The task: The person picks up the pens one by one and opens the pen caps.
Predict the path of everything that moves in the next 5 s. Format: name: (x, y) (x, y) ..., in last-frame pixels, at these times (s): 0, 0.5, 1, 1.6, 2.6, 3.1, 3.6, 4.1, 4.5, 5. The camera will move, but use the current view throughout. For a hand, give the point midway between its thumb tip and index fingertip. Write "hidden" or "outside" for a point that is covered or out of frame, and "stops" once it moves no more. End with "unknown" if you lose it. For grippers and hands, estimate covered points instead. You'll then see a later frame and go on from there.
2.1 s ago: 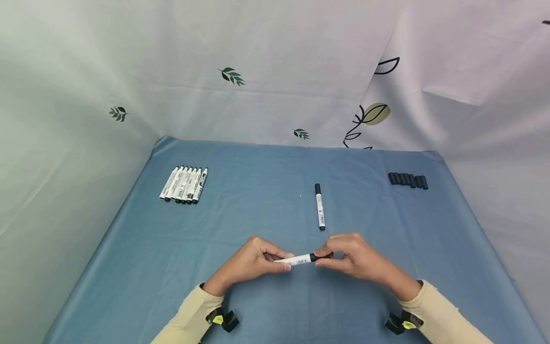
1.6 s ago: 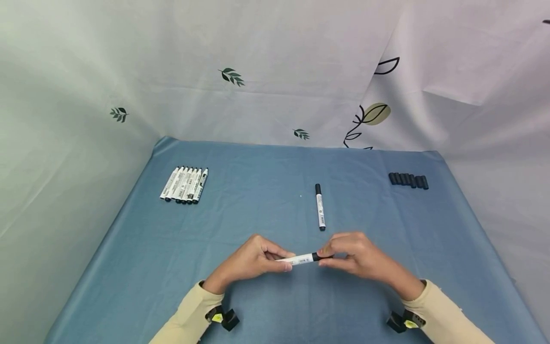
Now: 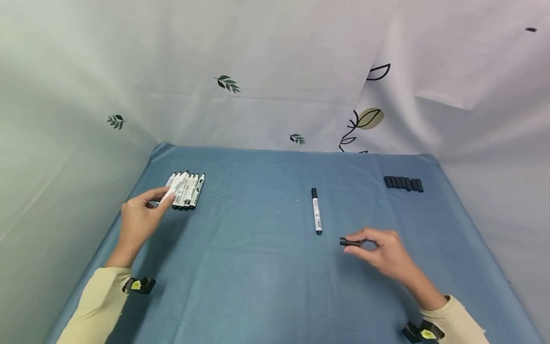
white marker pen: (171, 190) (153, 183) (156, 182) (162, 186) stops
black pen cap: (350, 242) (348, 245) (346, 247) (346, 248) (345, 242) (346, 233) (359, 225) (407, 185) (432, 181) (433, 182)
left hand: (163, 193) (144, 184) (146, 184) (152, 184) (150, 181) (202, 191) (228, 226) (230, 238) (231, 241) (232, 247)
right hand: (344, 251) (343, 254) (341, 256) (341, 257) (341, 249) (343, 239) (357, 228) (407, 188) (434, 181) (436, 184)

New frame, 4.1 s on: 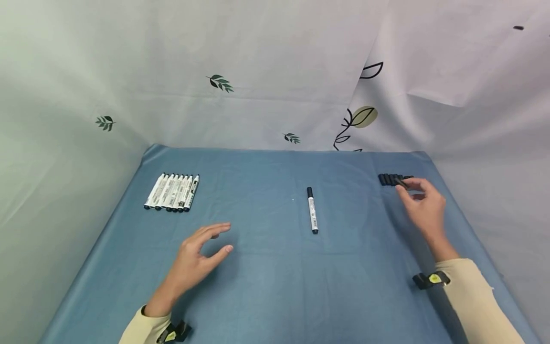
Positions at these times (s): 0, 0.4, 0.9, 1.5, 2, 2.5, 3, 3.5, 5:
black pen cap: (402, 183) (426, 178) (426, 179) (417, 182) stops
black pen cap: (309, 192) (309, 192) (309, 192) (309, 192) (309, 192) (309, 192) (309, 192) (309, 192) (321, 190)
left hand: (226, 240) (226, 243) (228, 248) (225, 250) (234, 241) (258, 223) (285, 202) (306, 201) (310, 211)
right hand: (402, 185) (427, 178) (429, 181) (423, 181) (423, 178) (396, 183) (368, 214) (357, 229) (355, 231)

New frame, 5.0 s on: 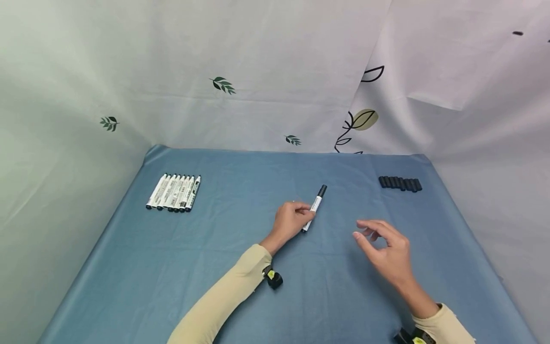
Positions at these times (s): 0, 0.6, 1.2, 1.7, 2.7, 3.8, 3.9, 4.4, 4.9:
white marker pen: (313, 211) (307, 221) (286, 249) (283, 254) (279, 260) (281, 263) stops
black pen cap: (322, 191) (326, 207) (315, 245) (311, 252) (306, 257) (309, 260) stops
left hand: (311, 212) (304, 226) (283, 252) (281, 259) (279, 264) (281, 271) stops
right hand: (355, 232) (351, 231) (330, 239) (309, 250) (303, 264) (306, 267) stops

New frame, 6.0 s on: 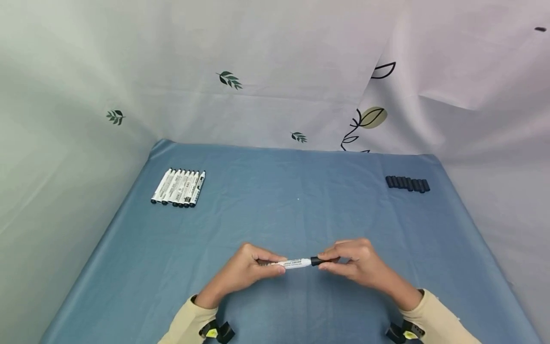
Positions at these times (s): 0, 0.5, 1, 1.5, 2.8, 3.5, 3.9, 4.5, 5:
white marker pen: (290, 264) (282, 255) (254, 231) (203, 196) (150, 180) (153, 183) stops
black pen cap: (321, 260) (330, 250) (337, 246) (343, 246) (344, 247) (343, 247) (344, 246) (344, 235) (369, 215)
left hand: (284, 270) (274, 262) (248, 235) (194, 198) (138, 180) (144, 184) (143, 184) (160, 177) (205, 209)
right hand: (317, 268) (325, 258) (334, 254) (339, 255) (340, 254) (340, 253) (340, 252) (342, 242) (370, 221)

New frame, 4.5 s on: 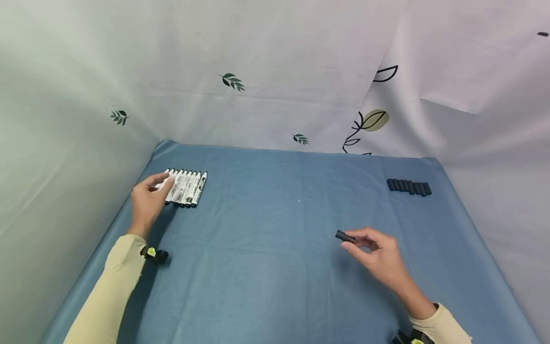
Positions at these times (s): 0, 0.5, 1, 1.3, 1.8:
black pen cap: (345, 237) (370, 218) (422, 182) (435, 179) (442, 184)
left hand: (162, 177) (207, 210) (222, 233) (222, 238) (219, 240)
right hand: (343, 244) (371, 224) (422, 185) (437, 180) (445, 185)

